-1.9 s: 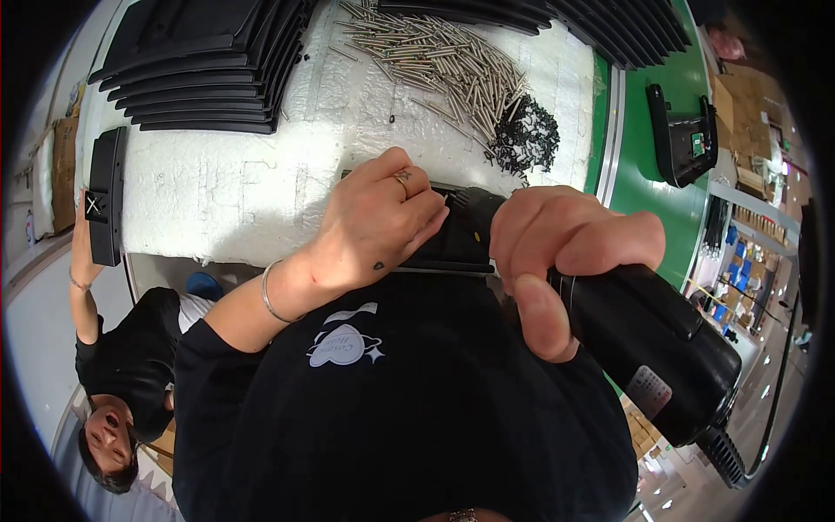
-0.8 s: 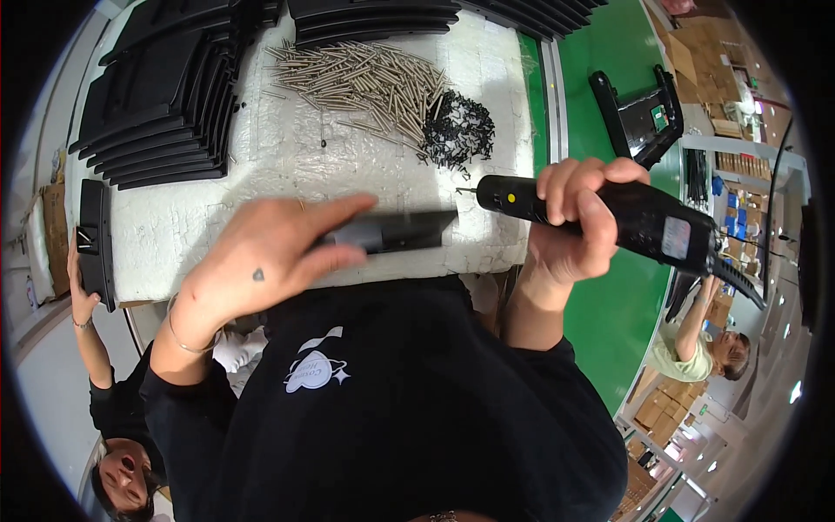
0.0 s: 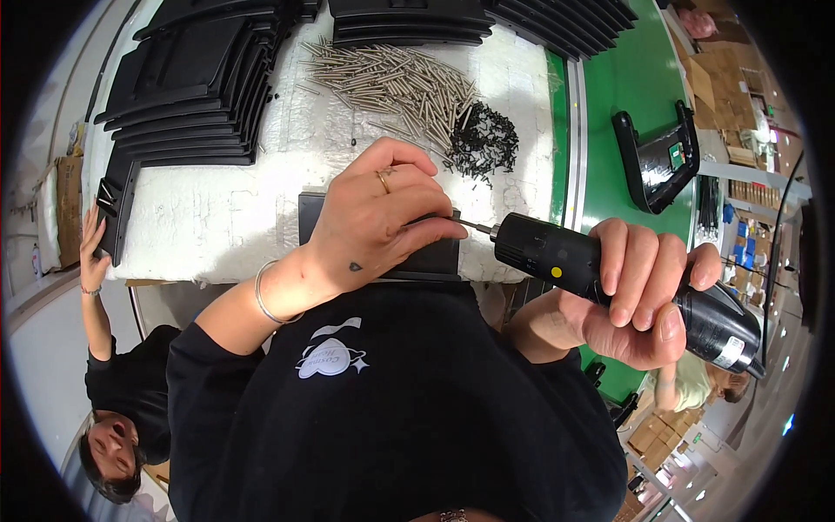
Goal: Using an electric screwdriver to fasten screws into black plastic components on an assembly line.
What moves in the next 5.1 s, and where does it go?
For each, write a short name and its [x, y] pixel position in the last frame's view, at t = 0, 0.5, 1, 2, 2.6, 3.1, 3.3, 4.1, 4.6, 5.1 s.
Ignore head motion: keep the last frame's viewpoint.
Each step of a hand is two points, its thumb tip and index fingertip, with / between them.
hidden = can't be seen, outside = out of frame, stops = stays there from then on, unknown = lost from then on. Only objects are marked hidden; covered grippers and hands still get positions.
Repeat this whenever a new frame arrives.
black electric screwdriver: [620, 281] [576, 332] [597, 290] [542, 281] [506, 247] [450, 213] [453, 215] [620, 216] [624, 263] [611, 308]
black plastic panel: [385, 241] [378, 239] [378, 239] [378, 242] [373, 245] [373, 242] [374, 241] [401, 233] [392, 239] [392, 239]
left hand: [451, 229]/[448, 206] [419, 234]/[419, 218] [287, 177]/[281, 158] [352, 221]/[356, 209] [360, 227]/[361, 213] [365, 229]/[368, 218] [373, 230]/[371, 222] [409, 270]/[426, 201] [456, 218]/[458, 200] [449, 237]/[495, 224]
right hand: [669, 319]/[705, 278] [543, 393]/[620, 342] [601, 322]/[651, 283] [500, 297]/[569, 250] [467, 262]/[522, 200] [385, 225]/[430, 156] [374, 225]/[422, 158] [614, 197]/[644, 163] [666, 289]/[707, 243] [601, 345]/[664, 302]

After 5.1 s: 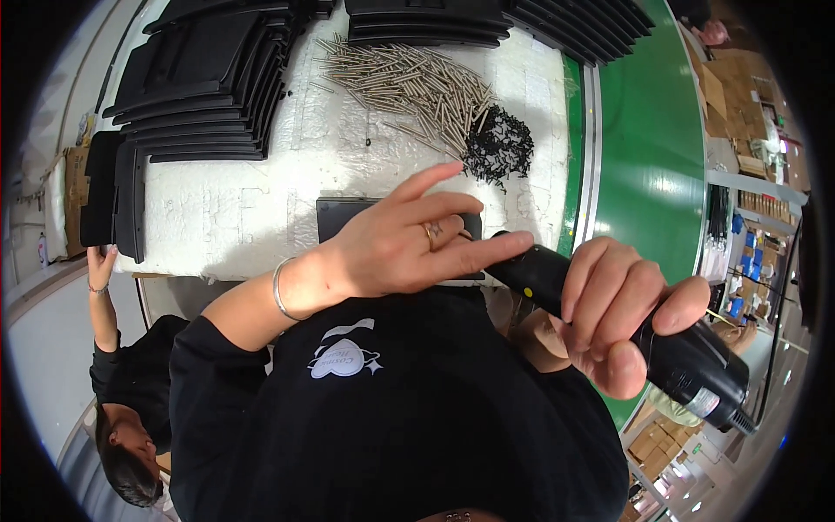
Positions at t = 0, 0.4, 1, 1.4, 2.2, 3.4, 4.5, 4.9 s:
black electric screwdriver: [620, 320] [605, 296] [596, 276] [584, 280] [557, 265] [500, 232] [651, 228] [639, 204]
black plastic panel: [398, 239] [398, 239] [398, 239] [398, 239] hidden [400, 246] [357, 293] [64, 287]
left hand: [459, 241]/[505, 230] [444, 191]/[467, 155] [369, 165]/[383, 149] [384, 208]/[394, 193] unknown
right hand: [608, 356]/[672, 315] [585, 328]/[652, 296] [594, 295]/[661, 252] [567, 303]/[644, 259] [521, 287]/[592, 238] [450, 263]/[498, 203] [686, 227]/[703, 196] [667, 195]/[680, 163]

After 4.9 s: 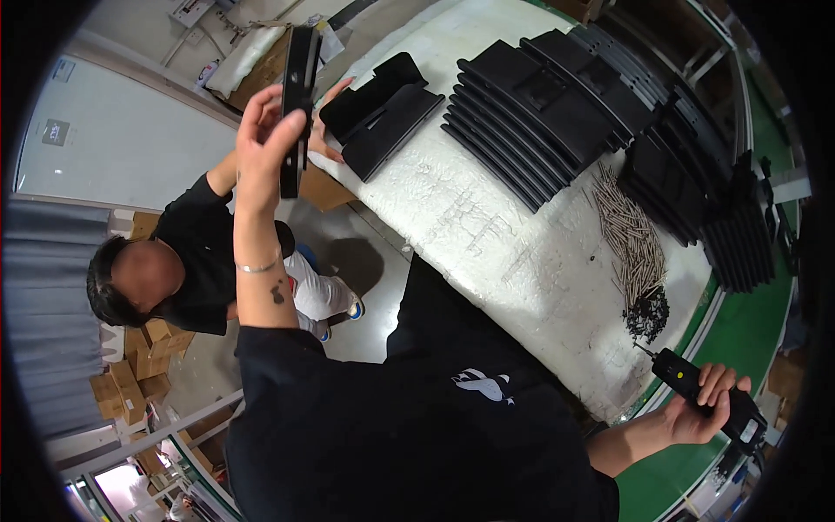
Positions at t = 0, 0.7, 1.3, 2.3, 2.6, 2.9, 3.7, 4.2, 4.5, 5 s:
black electric screwdriver: [705, 395] [702, 402] [703, 397] [702, 409] [691, 449] [691, 438] [697, 410] [706, 417] [707, 418] [699, 418]
black plastic panel: [298, 111] [352, 65] [387, 73] [380, 117] stops
black plastic panel: [668, 183] [668, 183] [668, 183] [668, 183] [664, 174] [683, 189] [554, 338] stops
left hand: [303, 119]/[293, 89] [351, 83]/[329, 59] [398, 110]/[379, 76] [627, 225]/[652, 182] [652, 203]/[653, 137] [660, 218]/[674, 156] [619, 337]/[638, 335] [634, 338]/[641, 336] [641, 336]/[645, 334] [633, 338]/[639, 333]
right hand: [723, 396]/[740, 380] [718, 399]/[731, 388] [718, 391]/[731, 382] [704, 403]/[722, 386] [692, 446]/[716, 430] [694, 436]/[718, 419] [698, 393]/[719, 384] [711, 410]/[733, 398] [714, 421]/[738, 408] [697, 423]/[725, 413]

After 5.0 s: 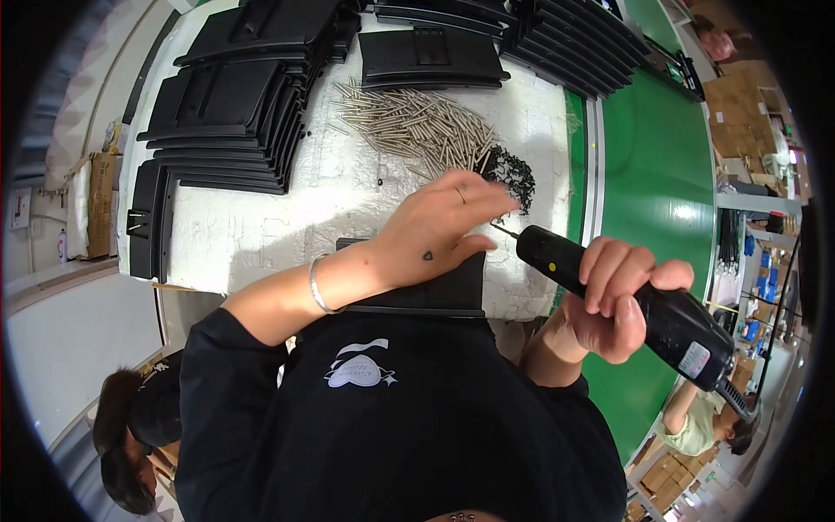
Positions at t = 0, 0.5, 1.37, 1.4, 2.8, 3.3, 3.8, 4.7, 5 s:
black electric screwdriver: [626, 298] [623, 291] [517, 307] [517, 307] [636, 267] [627, 265] [651, 299] [630, 324] [621, 316]
left hand: [492, 229]/[494, 220] [405, 179]/[400, 179] [386, 264]/[394, 251] [386, 264]/[394, 251] [402, 286]/[405, 265] [469, 239]/[471, 225] [502, 200]/[505, 197] [411, 172]/[415, 147] [390, 153]/[395, 144]
right hand: [627, 306]/[671, 269] [630, 301]/[661, 262] [490, 328]/[550, 281] [489, 327]/[547, 280] [624, 251]/[664, 222] [614, 241]/[646, 218] [668, 319]/[705, 287] [647, 348]/[692, 321] [636, 346]/[676, 315]

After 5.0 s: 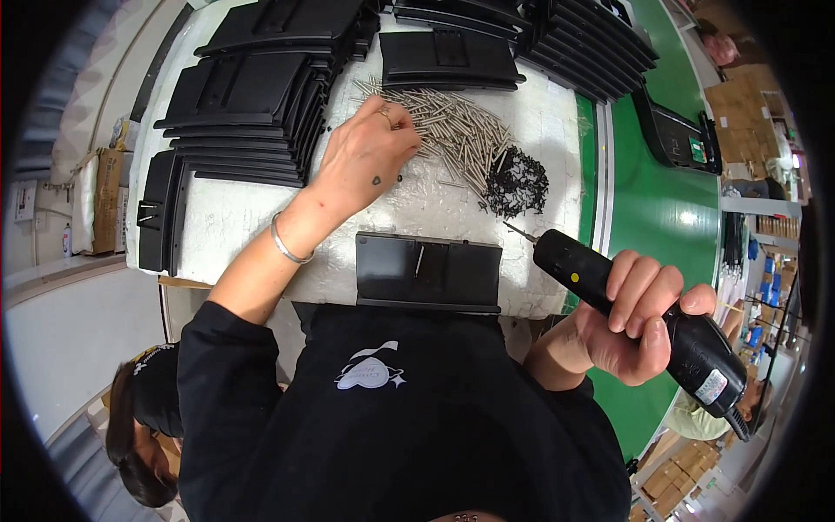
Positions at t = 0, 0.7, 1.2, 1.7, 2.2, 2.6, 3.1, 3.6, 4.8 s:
black electric screwdriver: [642, 308] [626, 307] [596, 321] [573, 318] [559, 310] [539, 291] [586, 280] [623, 257] [622, 322]
black plastic panel: [428, 273] [428, 273] [428, 273] [435, 281] [434, 281] [434, 282] [437, 279] [447, 314] [439, 269]
small metal spring: hidden hidden hidden [442, 249] [442, 249] [440, 251] [440, 252] [430, 291] hidden
left hand: [410, 151]/[415, 142] [408, 183]/[412, 178] [419, 244]/[424, 233] [422, 261]/[428, 251] [423, 264]/[431, 252] [425, 265]/[431, 257] [431, 280]/[434, 266] [393, 321]/[432, 270] [467, 251]/[477, 241]
right hand: [656, 337]/[693, 307] [641, 332]/[678, 297] [596, 343]/[648, 309] [547, 340]/[612, 305] [527, 319]/[584, 286] [493, 302]/[544, 263] [550, 288]/[591, 225] [608, 235]/[636, 213] [645, 363]/[698, 322]

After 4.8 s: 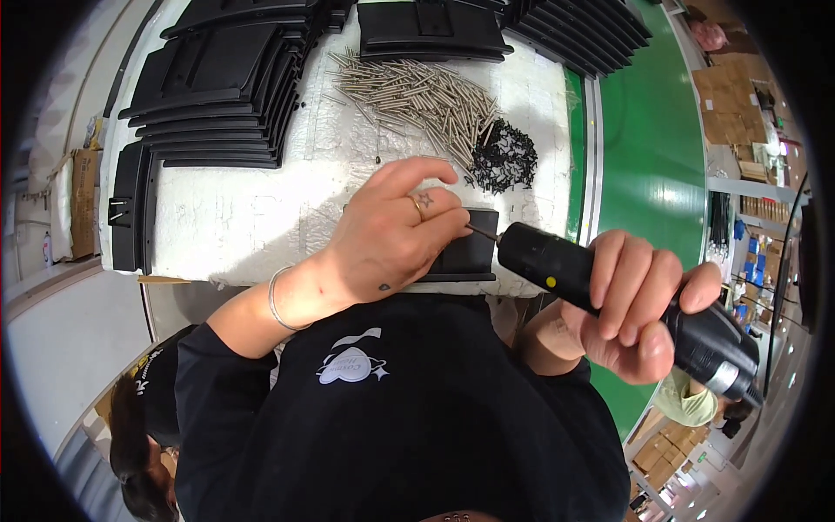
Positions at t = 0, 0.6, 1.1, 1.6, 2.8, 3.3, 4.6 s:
black electric screwdriver: [626, 298] [631, 295] [595, 284] [566, 265] [509, 242] [610, 213] [616, 287]
left hand: [450, 227]/[461, 216] [432, 161]/[427, 155] [398, 223]/[401, 211] [396, 232]/[395, 223] [407, 237]/[403, 233] [411, 251]/[410, 247] [458, 218]/[467, 205]
right hand: [653, 341]/[705, 296] [647, 320]/[686, 279] [573, 310]/[645, 266] [527, 288]/[595, 235] [448, 262]/[508, 215] [600, 201]/[634, 151] [650, 343]/[704, 300]

